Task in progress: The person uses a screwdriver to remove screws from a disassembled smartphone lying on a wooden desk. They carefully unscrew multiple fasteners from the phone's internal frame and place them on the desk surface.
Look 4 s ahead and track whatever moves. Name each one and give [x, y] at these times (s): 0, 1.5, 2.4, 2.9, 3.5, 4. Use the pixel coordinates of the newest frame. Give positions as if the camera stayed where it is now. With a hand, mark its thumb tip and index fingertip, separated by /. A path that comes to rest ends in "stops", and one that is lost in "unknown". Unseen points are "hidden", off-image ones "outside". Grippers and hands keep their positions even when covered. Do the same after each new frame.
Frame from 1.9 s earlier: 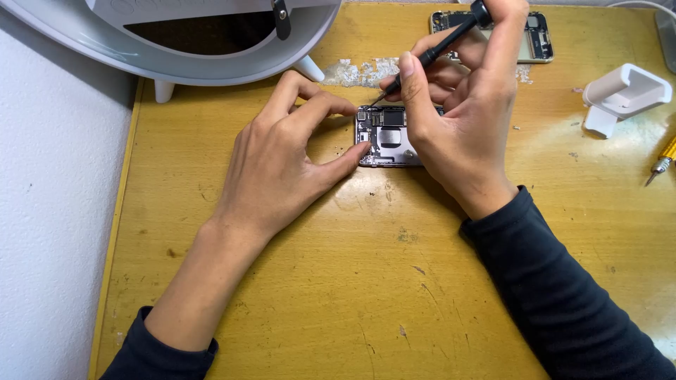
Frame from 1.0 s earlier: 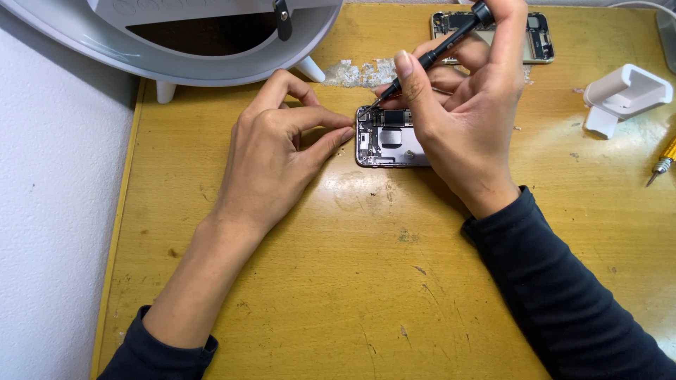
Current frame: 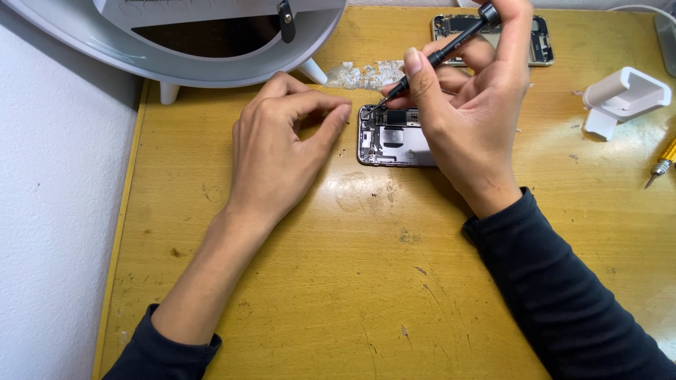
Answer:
black precision screwdriver: [437, 57] [486, 67] [470, 68] [468, 72] [471, 79] [471, 81]
opened smartphone with silver interior: [412, 137] [421, 139] [421, 140] [420, 144] [419, 152] [420, 152]
left hand: [348, 108]/[347, 102] [383, 149]/[365, 108] [382, 150]/[366, 110] [381, 158]/[366, 118] [382, 166]/[362, 123] [378, 167]/[361, 123]
right hand: [408, 50]/[469, 9] [449, 62]/outside [450, 81]/[486, 13] [446, 71]/[484, 19] [435, 69]/[488, 25] [462, 98]/[492, 25]

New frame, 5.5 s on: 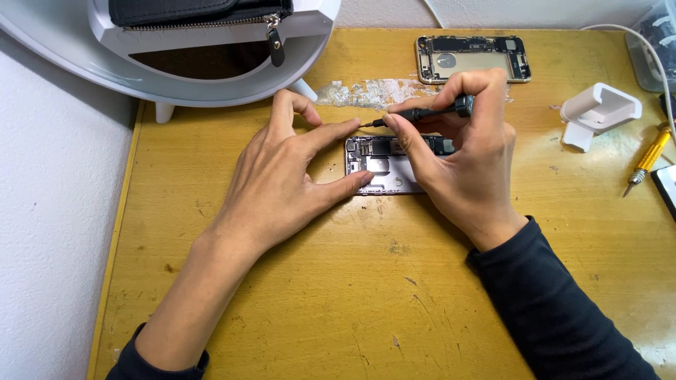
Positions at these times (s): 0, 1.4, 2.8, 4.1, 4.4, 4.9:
black precision screwdriver: [418, 114] [494, 100] [479, 95] [489, 98] [428, 116] [414, 121]
left hand: [368, 180]/[355, 122] [369, 179]/[359, 144] [367, 178]/[359, 141] [369, 179]/[359, 140] [370, 179]/[343, 110] [370, 181]/[359, 116]
right hand: [392, 116]/[441, 106] [473, 74]/[515, 64] [442, 89]/[486, 58] [460, 80]/[510, 57] [396, 116]/[455, 106] [394, 123]/[438, 125]

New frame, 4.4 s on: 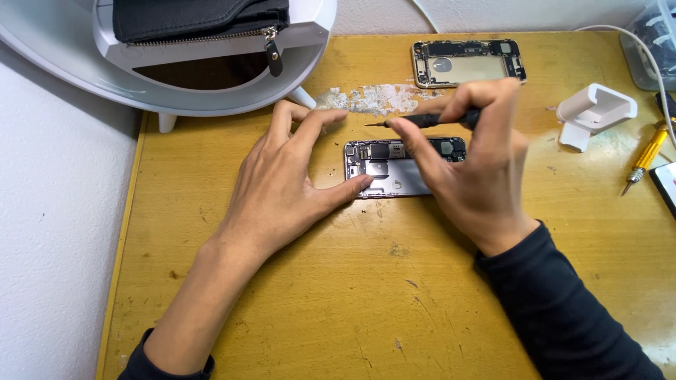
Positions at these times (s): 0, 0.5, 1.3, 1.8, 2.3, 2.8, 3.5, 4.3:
black precision screwdriver: [425, 120] [410, 126] [409, 127] [443, 111] [503, 107] [499, 110] [471, 117] [474, 118]
left hand: [369, 183]/[341, 117] [369, 185]/[357, 122] [372, 184]/[356, 128] [371, 185]/[353, 126] [371, 184]/[361, 135] [369, 183]/[364, 145] stops
right hand: [394, 121]/[450, 111] [391, 128]/[434, 129] [392, 131]/[430, 131] [413, 104]/[456, 78] [481, 86]/[519, 72] [481, 92]/[511, 81] [479, 69]/[468, 51] [504, 109]/[472, 43]

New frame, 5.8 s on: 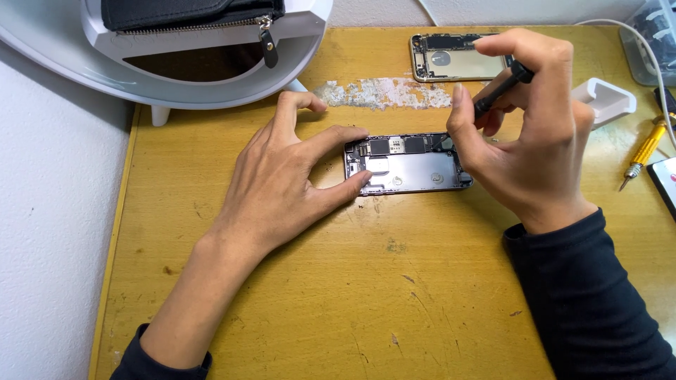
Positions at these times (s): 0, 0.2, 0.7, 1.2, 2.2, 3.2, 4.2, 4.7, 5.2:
black precision screwdriver: [488, 101] [491, 99] [422, 119] [412, 121] [498, 95] [487, 99] [474, 95] stops
left hand: [366, 177]/[359, 139] [366, 176]/[357, 139] [366, 179]/[355, 106] [365, 178]/[362, 111] [365, 179]/[359, 117] [366, 177]/[359, 142] stops
right hand: [463, 81]/[487, 53] [462, 78]/[498, 52] [395, 120]/[448, 129] [393, 123]/[440, 134] [475, 63]/[528, 53] [464, 71]/[504, 53] [464, 109]/[476, 53] [456, 80]/[475, 56] [465, 102]/[481, 46]

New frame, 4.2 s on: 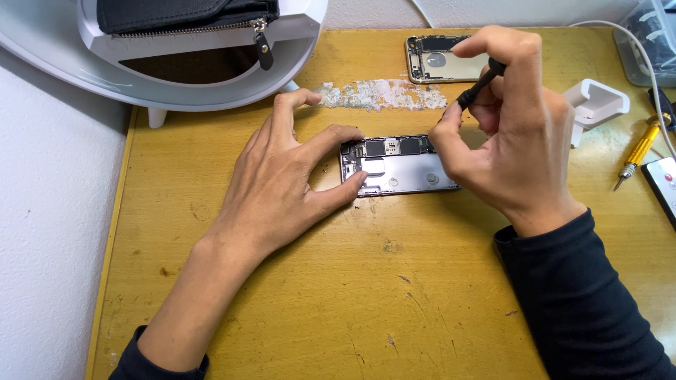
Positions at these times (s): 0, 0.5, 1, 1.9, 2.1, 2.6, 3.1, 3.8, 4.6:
black precision screwdriver: [468, 97] [470, 96] [472, 95] [457, 99] [424, 113] [415, 117] [415, 116] [442, 97] [416, 110]
left hand: [361, 178]/[357, 144] [360, 177]/[356, 142] [361, 178]/[357, 142] [364, 181]/[350, 135] [362, 182]/[349, 113] [374, 178]/[360, 114] [380, 179]/[363, 120] [376, 179]/[361, 115] [373, 178]/[356, 125]
right hand: [458, 111]/[469, 55] [450, 82]/[468, 58] [459, 104]/[474, 48] [421, 92]/[488, 76] [398, 116]/[453, 98] [397, 118]/[439, 109] [404, 123]/[437, 116] [423, 102]/[463, 69] [399, 112]/[437, 95]

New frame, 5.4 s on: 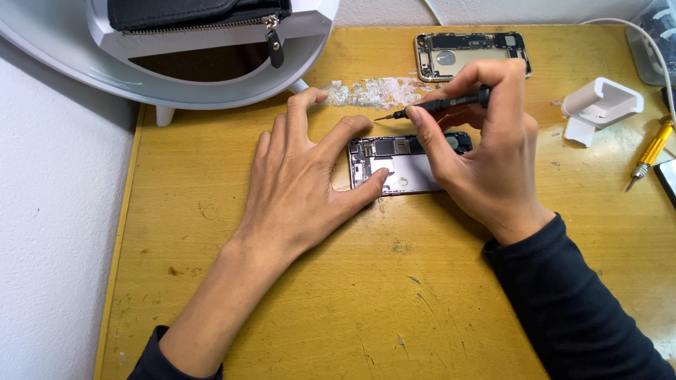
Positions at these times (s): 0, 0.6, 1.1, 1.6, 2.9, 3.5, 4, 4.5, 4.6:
black precision screwdriver: [433, 107] [516, 105] [513, 105] [483, 116] [487, 115] [519, 90] [585, 101] stops
left hand: [383, 179]/[365, 128] [382, 165]/[373, 144] [383, 171]/[382, 146] [382, 173]/[379, 146] [381, 174]/[377, 149] [381, 174]/[378, 144] [441, 156]/[433, 153] [421, 143]/[437, 160] [425, 145]/[441, 159]
right hand: [412, 106]/[456, 89] [496, 94]/[526, 76] [499, 95]/[523, 79] [503, 81]/[472, 54] [519, 62]/[484, 38] [482, 75]/[533, 21] [585, 65]/[637, 55] stops

